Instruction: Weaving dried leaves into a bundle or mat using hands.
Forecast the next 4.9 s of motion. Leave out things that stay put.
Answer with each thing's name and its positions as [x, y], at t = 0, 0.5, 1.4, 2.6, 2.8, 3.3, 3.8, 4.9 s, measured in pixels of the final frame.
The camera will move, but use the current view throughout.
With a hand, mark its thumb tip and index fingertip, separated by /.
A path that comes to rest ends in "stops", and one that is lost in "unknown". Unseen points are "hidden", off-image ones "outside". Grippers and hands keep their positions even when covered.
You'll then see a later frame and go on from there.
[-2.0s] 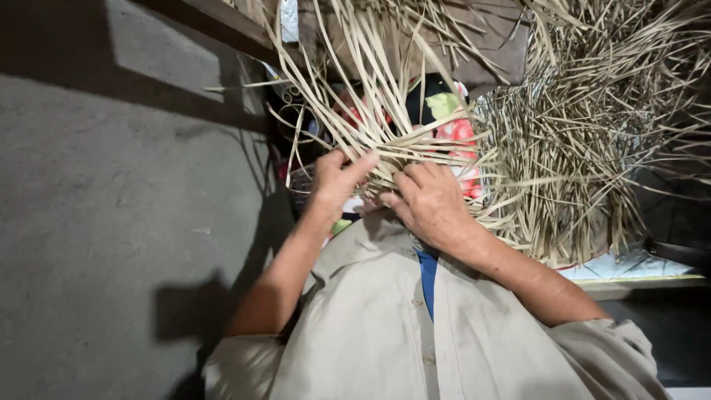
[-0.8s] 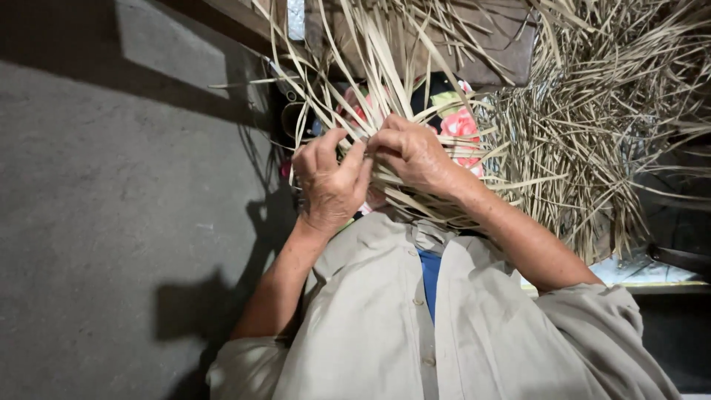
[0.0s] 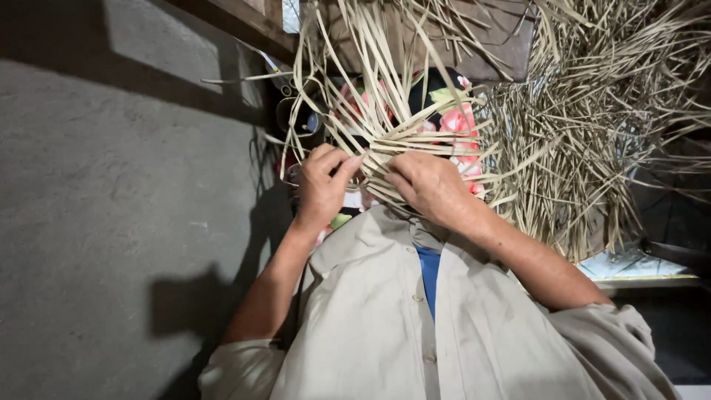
left hand: [361, 161]/[351, 171] [363, 167]/[356, 173] [356, 163]/[363, 166] [366, 158]/[367, 161] [373, 160]/[369, 164] [362, 156]/[364, 162] [364, 155]/[367, 157] [368, 159]/[374, 163]
right hand: [393, 177]/[393, 167] [361, 164]/[366, 161] [366, 178]/[366, 173] [379, 155]/[375, 163] [364, 163]/[352, 158] [370, 168]/[372, 155] [397, 169]/[409, 163] [387, 147]/[426, 68]

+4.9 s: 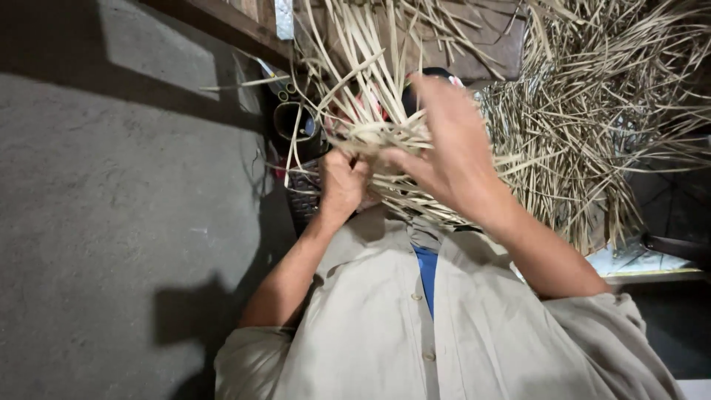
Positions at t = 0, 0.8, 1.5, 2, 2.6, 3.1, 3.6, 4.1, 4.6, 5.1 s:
partly woven dried-leaf piece: [384, 164] [392, 165] [388, 163] [389, 160] [406, 156] [399, 156] [385, 157] stops
single dried leaf strip: hidden hidden hidden hidden hidden hidden hidden [452, 20] [445, 49] [536, 94]
left hand: [361, 163]/[367, 167] [351, 137]/[357, 135] [368, 117]/[342, 95] [318, 139]/[316, 144] [383, 142]/[366, 138] [372, 148]/[362, 143] [309, 155]/[324, 154] [292, 150]/[308, 147] [274, 143]/[295, 138] [336, 148]/[332, 142]
right hand: [376, 150]/[410, 72] [424, 187]/[422, 182] [420, 190]/[419, 186] [423, 189]/[425, 192] [486, 99]/[484, 94] [483, 43]/[482, 40] [472, 42]/[477, 35] [466, 43]/[468, 37] [456, 89]/[449, 73] [574, 164]/[577, 160]

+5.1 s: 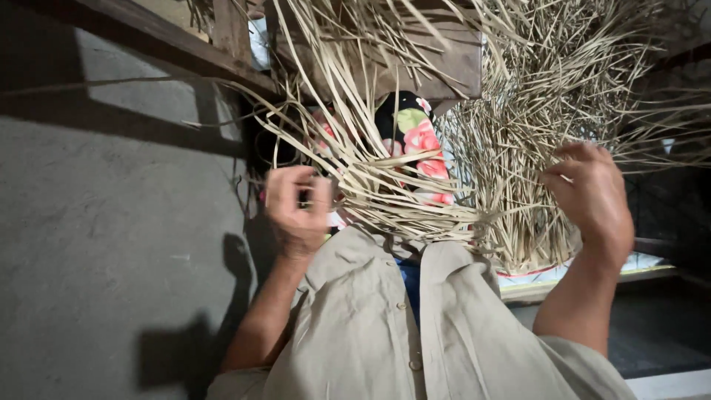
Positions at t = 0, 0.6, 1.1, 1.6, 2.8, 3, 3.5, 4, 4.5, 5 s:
partly woven dried-leaf piece: [361, 180] [361, 180] [361, 180] [361, 180] [369, 187] [364, 190] [360, 189] [359, 187] [361, 192] [359, 195]
single dried leaf strip: [505, 117] [392, 189] [323, 163] [388, 175] [375, 162] [360, 167] [342, 173] hidden hidden hidden
left hand: [319, 175]/[315, 170] [386, 190]/[380, 213] [107, 197]/[136, 194] [380, 140]/[388, 139] [376, 170]/[377, 153] [362, 170]/[361, 168] [329, 190]/[327, 194] [339, 191]/[339, 192] [329, 195]/[332, 197] [331, 199]/[335, 203]
right hand: [546, 180]/[548, 175] [395, 202]/[389, 199] [467, 161]/[465, 162] [405, 227]/[405, 217] [379, 172]/[376, 167] [367, 177]/[365, 173] [421, 119]/[417, 94] [362, 214]/[366, 212] [341, 184]/[343, 179] [342, 182]/[333, 183]

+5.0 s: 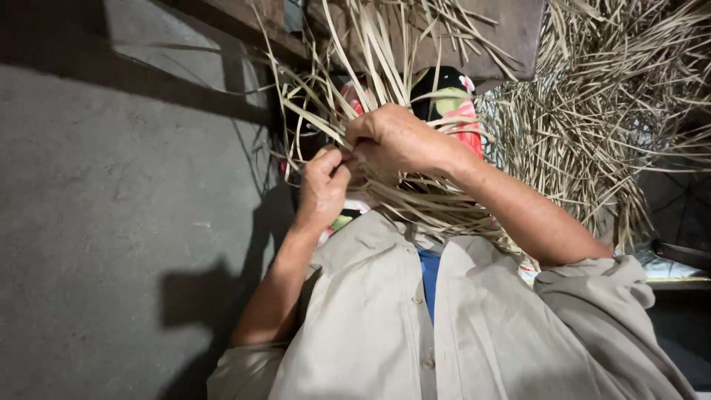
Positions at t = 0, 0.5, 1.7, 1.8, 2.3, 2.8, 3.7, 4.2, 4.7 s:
left hand: [350, 170]/[354, 174] [353, 163]/[357, 168] [363, 154]/[365, 156] [357, 153]/[358, 156] [368, 155]/[365, 158] [366, 156]/[367, 160] [364, 154]/[362, 159] [365, 150]/[359, 156] [374, 141]/[371, 155]
right hand: [363, 152]/[353, 152] [359, 150]/[349, 148] [374, 165]/[378, 170] [382, 180]/[379, 177] [368, 150]/[359, 155] [369, 139]/[367, 134] [393, 160]/[402, 159] [384, 174]/[398, 180] [354, 154]/[350, 151]

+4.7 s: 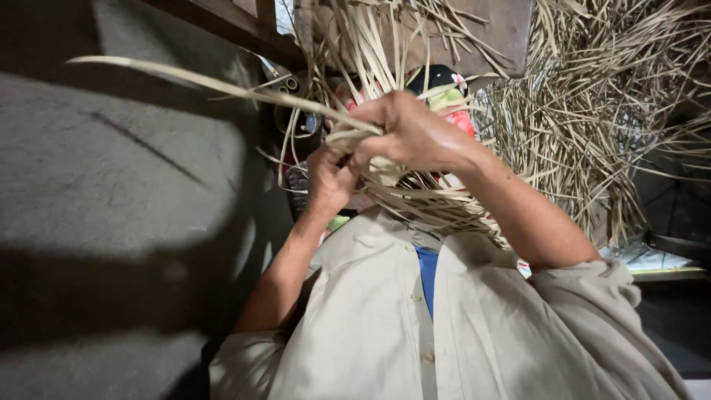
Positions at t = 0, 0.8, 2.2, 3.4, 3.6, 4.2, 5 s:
single dried leaf strip: hidden hidden hidden [545, 94] [618, 58] [454, 110] [404, 191]
left hand: [370, 143]/[367, 157] [373, 151]/[369, 153] [364, 138]/[354, 148] [335, 140]/[342, 151] [329, 139]/[332, 141] [395, 138]/[389, 171] [413, 199]/[400, 169]
right hand: [350, 156]/[346, 153] [383, 214]/[369, 192] [505, 101]/[510, 106] outside outside [405, 164]/[404, 171] [409, 199]/[410, 187]

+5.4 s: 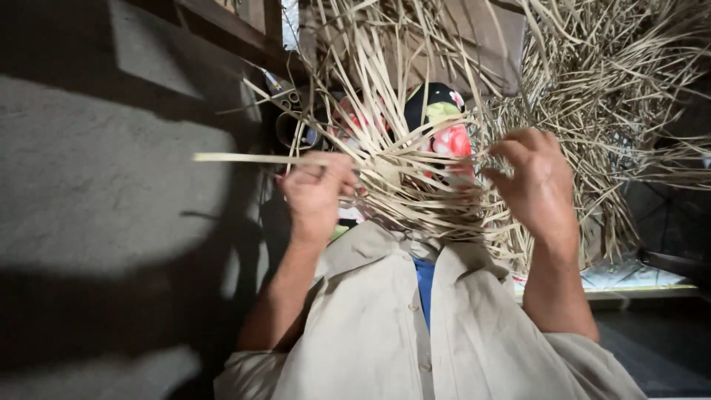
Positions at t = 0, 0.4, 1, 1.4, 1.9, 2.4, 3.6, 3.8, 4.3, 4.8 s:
single dried leaf strip: [361, 166] [425, 179] [446, 161] [468, 155] [464, 152] [465, 150] [465, 148] [468, 146] [485, 153] [497, 155]
left hand: [347, 154]/[349, 162] [364, 163]/[365, 170] [405, 182]/[402, 192] [402, 209]/[404, 200] [399, 215]/[399, 206] [397, 213]/[398, 203] [396, 209]/[401, 203] [397, 201]/[401, 194] [394, 190]/[390, 191] [393, 187]/[391, 185]
right hand: [485, 174]/[490, 154] [477, 189]/[464, 187] [411, 195]/[406, 193] [418, 207]/[417, 212] [411, 215]/[409, 209] [406, 211]/[406, 205] [401, 208]/[402, 205] [410, 201]/[410, 198] [399, 187]/[407, 205] [401, 181]/[401, 198]

